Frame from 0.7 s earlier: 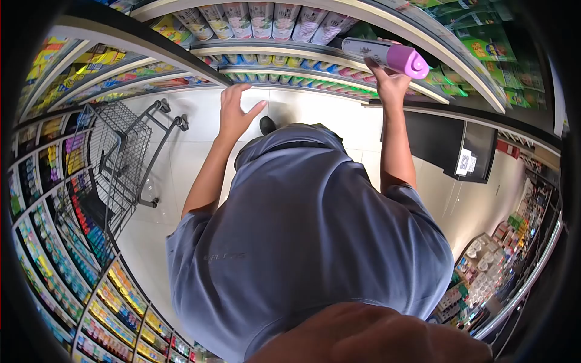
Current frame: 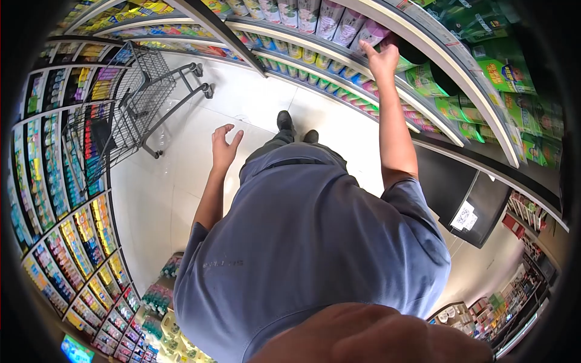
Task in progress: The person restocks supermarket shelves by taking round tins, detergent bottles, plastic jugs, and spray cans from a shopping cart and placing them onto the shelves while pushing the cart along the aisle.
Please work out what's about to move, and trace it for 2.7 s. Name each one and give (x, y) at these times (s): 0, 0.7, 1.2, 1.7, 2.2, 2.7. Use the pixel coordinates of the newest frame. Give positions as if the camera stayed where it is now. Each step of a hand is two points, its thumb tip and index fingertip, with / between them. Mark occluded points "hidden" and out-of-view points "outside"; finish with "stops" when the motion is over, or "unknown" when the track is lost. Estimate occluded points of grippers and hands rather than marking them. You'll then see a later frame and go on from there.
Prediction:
spray can with purple cap: (371, 35) (369, 37) (359, 38) stops
left hand: (241, 133)/(232, 127) (232, 138)/(224, 132) (186, 137)/(180, 133) (158, 149)/(154, 146) (173, 146)/(173, 146) (186, 98)/(186, 99)
right hand: (359, 46)/(371, 45) (363, 32)/(384, 41) (349, 38)/(380, 43) (218, 98)/(221, 85) (253, 78)/(260, 69) (358, 47)/(374, 52)

